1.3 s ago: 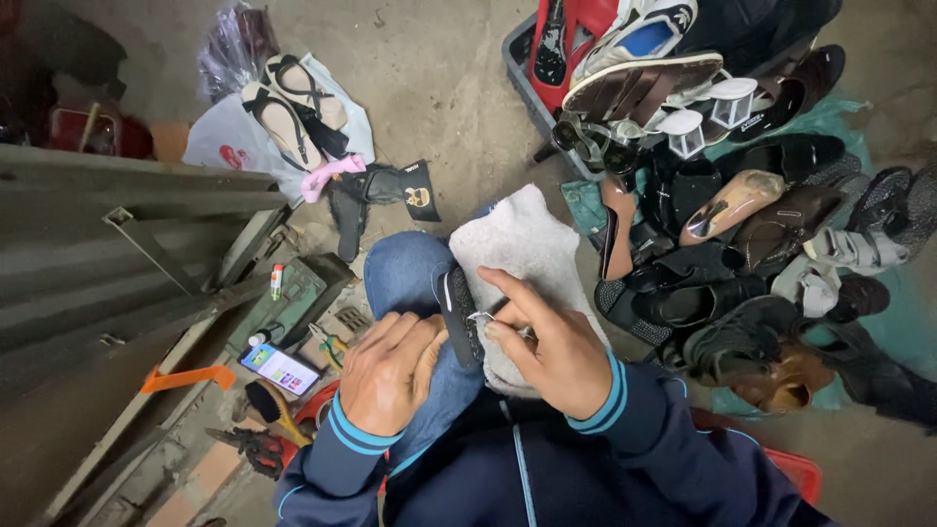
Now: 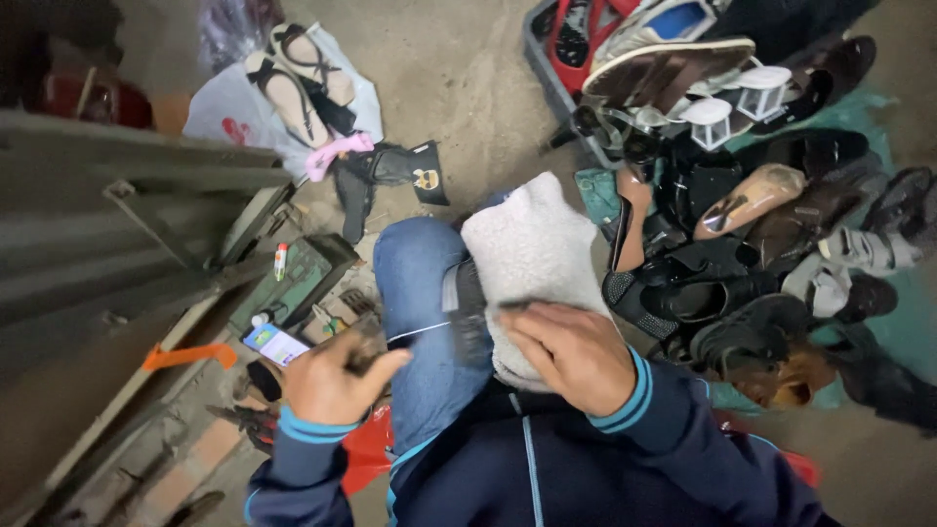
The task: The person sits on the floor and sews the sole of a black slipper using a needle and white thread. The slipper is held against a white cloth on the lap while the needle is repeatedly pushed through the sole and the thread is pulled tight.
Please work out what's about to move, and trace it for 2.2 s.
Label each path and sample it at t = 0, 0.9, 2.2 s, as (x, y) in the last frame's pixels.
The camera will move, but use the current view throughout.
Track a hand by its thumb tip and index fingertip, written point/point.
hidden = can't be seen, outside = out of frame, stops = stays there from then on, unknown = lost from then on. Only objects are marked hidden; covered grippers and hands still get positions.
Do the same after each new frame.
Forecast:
black slipper with white stitching: (468, 312) (507, 286) (538, 269)
sewing needle with dark handle: (360, 356) (437, 339) hidden
left hand: (406, 357)/(361, 359) (460, 322)/(460, 302) (508, 283)/(526, 284)
right hand: (511, 335)/(496, 316) (523, 326)/(529, 255) (534, 303)/(580, 335)

